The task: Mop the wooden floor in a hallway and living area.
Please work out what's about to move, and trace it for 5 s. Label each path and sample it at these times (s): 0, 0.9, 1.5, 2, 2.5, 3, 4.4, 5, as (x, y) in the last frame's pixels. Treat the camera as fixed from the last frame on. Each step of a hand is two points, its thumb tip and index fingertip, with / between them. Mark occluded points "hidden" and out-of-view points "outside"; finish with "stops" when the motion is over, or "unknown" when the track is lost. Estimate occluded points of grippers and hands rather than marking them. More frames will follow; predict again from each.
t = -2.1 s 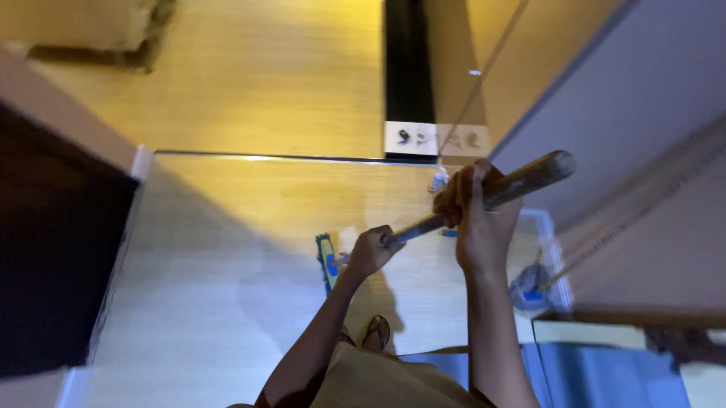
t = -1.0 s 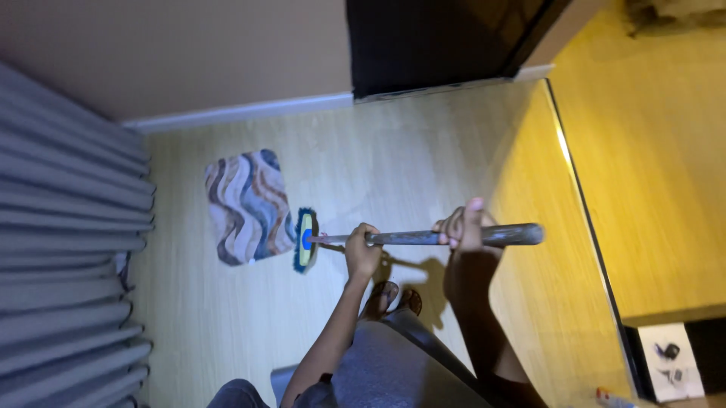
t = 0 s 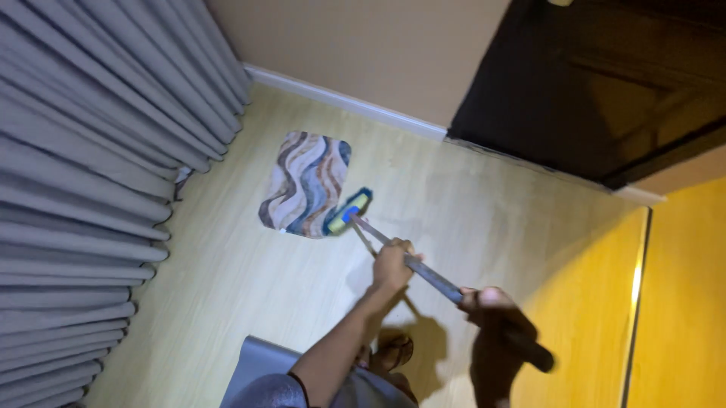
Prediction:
long-handled broom with blue and yellow head: (408, 260) (272, 192) (207, 135) (181, 213) (275, 208) (233, 218) (331, 238) (266, 246)
small wavy-patterned rug: (305, 184) (280, 146) (248, 118) (282, 139) stops
left hand: (423, 257)/(413, 260) (305, 209)/(300, 212) (264, 142)/(257, 156) (234, 219)/(232, 225) (323, 228)/(311, 237) (291, 235)/(284, 243) (348, 253)/(349, 242) (313, 279)/(304, 272)
right hand: (487, 297)/(480, 304) (291, 227)/(285, 231) (214, 117)/(221, 141) (203, 205)/(212, 222) (271, 200)/(273, 214) (293, 224)/(256, 241) (237, 235)/(261, 267) (363, 290)/(332, 325)

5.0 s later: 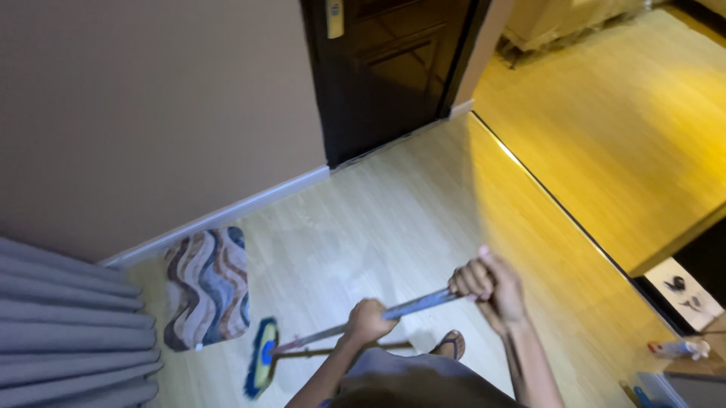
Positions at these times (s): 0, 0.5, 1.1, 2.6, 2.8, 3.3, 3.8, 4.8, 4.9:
long-handled broom with blue and yellow head: (357, 324) (299, 327) (334, 292) (337, 195) (349, 129) (355, 103) (352, 99) (403, 100) (411, 84)
left hand: (397, 319)/(384, 324) (341, 319)/(335, 324) (383, 284)/(374, 293) (360, 217)/(357, 220) (369, 159)/(367, 159) (387, 132)/(375, 144) (372, 125)/(365, 136) (422, 133)/(413, 138) (426, 121)/(420, 124)
right hand: (482, 246)/(490, 289) (313, 329)/(360, 344) (458, 223)/(467, 266) (373, 145)/(378, 161) (353, 101)/(363, 119) (425, 19)/(428, 53) (355, 68)/(370, 83) (461, 41)/(466, 55) (454, 31)/(458, 49)

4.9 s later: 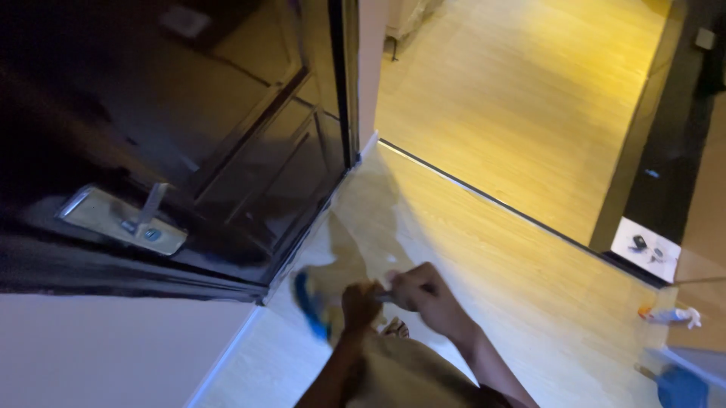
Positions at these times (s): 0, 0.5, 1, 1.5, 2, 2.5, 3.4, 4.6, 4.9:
long-handled broom with blue and yellow head: (352, 299) (394, 193) (385, 177) (410, 132) (378, 163) (418, 143) (434, 173) (480, 174) (487, 229)
left hand: (380, 287)/(374, 293) (425, 210)/(414, 211) (415, 201)/(414, 199) (424, 172)/(419, 164) (410, 210)/(406, 207) (433, 188)/(424, 180) (439, 217)/(440, 212) (472, 223)/(479, 208) (502, 287)/(495, 275)
right hand: (399, 274)/(420, 304) (423, 215)/(444, 236) (382, 122)/(393, 154) (431, 144)/(419, 176) (418, 114)/(416, 150) (438, 176)/(425, 199) (454, 193)/(432, 212) (508, 221)/(479, 236) (658, 248)/(600, 279)

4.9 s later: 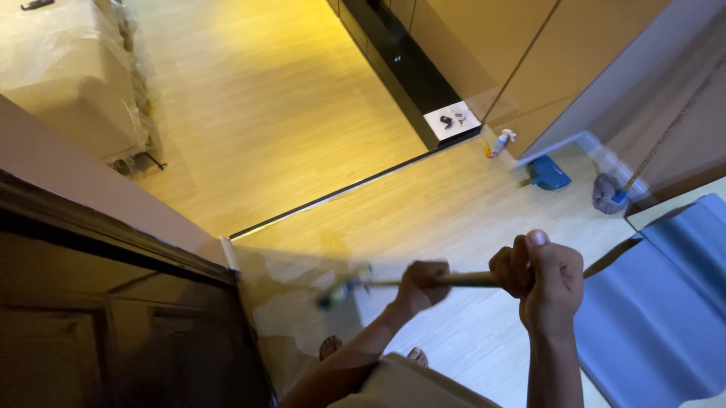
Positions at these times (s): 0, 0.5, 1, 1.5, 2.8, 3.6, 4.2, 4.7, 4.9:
long-handled broom with blue and yellow head: (414, 281) (444, 293) (462, 251) (548, 320) (498, 221) (566, 182) (555, 130) (697, 164) (618, 160)
left hand: (455, 285)/(442, 282) (467, 290)/(456, 283) (489, 273)/(484, 261) (535, 324)/(511, 328) (500, 247)/(497, 236) (560, 218)/(549, 220) (544, 159)/(538, 153) (660, 205)/(646, 206) (588, 191)/(584, 187)
right hand: (539, 232)/(534, 282) (508, 280)/(516, 304) (509, 266)/(516, 290) (629, 291)/(619, 323) (561, 250)/(567, 280) (602, 118)/(611, 137) (666, 101)/(665, 127) outside outside

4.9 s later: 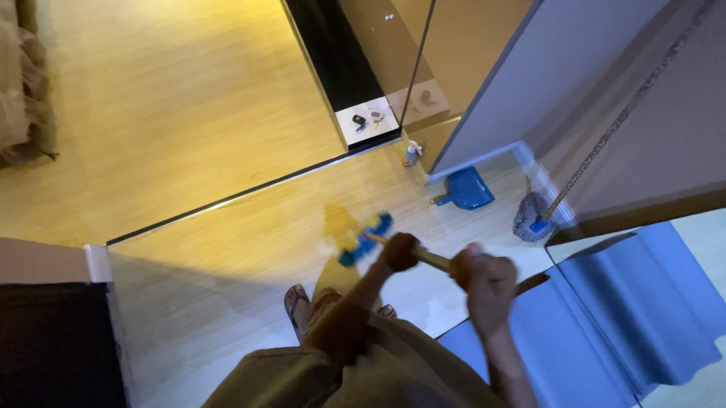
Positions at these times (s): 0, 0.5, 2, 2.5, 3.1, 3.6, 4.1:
long-handled broom with blue and yellow head: (403, 248) (377, 202) (333, 144) (329, 123) (308, 106) (297, 87) (364, 93)
left hand: (419, 256)/(416, 250) (403, 208)/(393, 212) (378, 158)/(372, 174) (361, 129)/(359, 142) (352, 140)/(351, 146) (329, 105)/(326, 109) (384, 107)/(377, 121)
right hand: (475, 245)/(472, 286) (478, 187)/(475, 227) (313, 68)/(333, 105) (309, 69)/(320, 95) (247, 75)/(255, 81) (319, 6)/(330, 32) outside

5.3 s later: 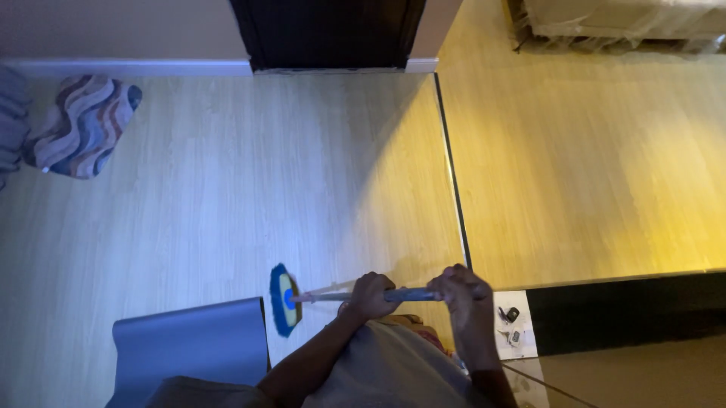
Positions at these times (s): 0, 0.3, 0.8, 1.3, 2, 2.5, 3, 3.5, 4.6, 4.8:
long-handled broom with blue and yellow head: (363, 296) (365, 258) (409, 232) (426, 243) (520, 136) (373, 193) (472, 79) (487, 50) (488, 62) (484, 68)
left hand: (406, 292)/(389, 298) (387, 262)/(376, 273) (441, 239)/(427, 244) (451, 246)/(437, 255) (530, 153)/(513, 156) (384, 209)/(380, 210) (488, 104)/(476, 108) (515, 91)/(496, 98) (496, 95)/(490, 91) (494, 100)/(483, 102)
right hand: (449, 279)/(439, 285) (354, 303)/(363, 310) (433, 260)/(435, 274) (478, 224)/(484, 250) (585, 127)/(579, 147) (442, 168)/(435, 177) (503, 65)/(511, 77) outside/(575, 15) (476, 43)/(493, 55) (529, 19)/(522, 33)

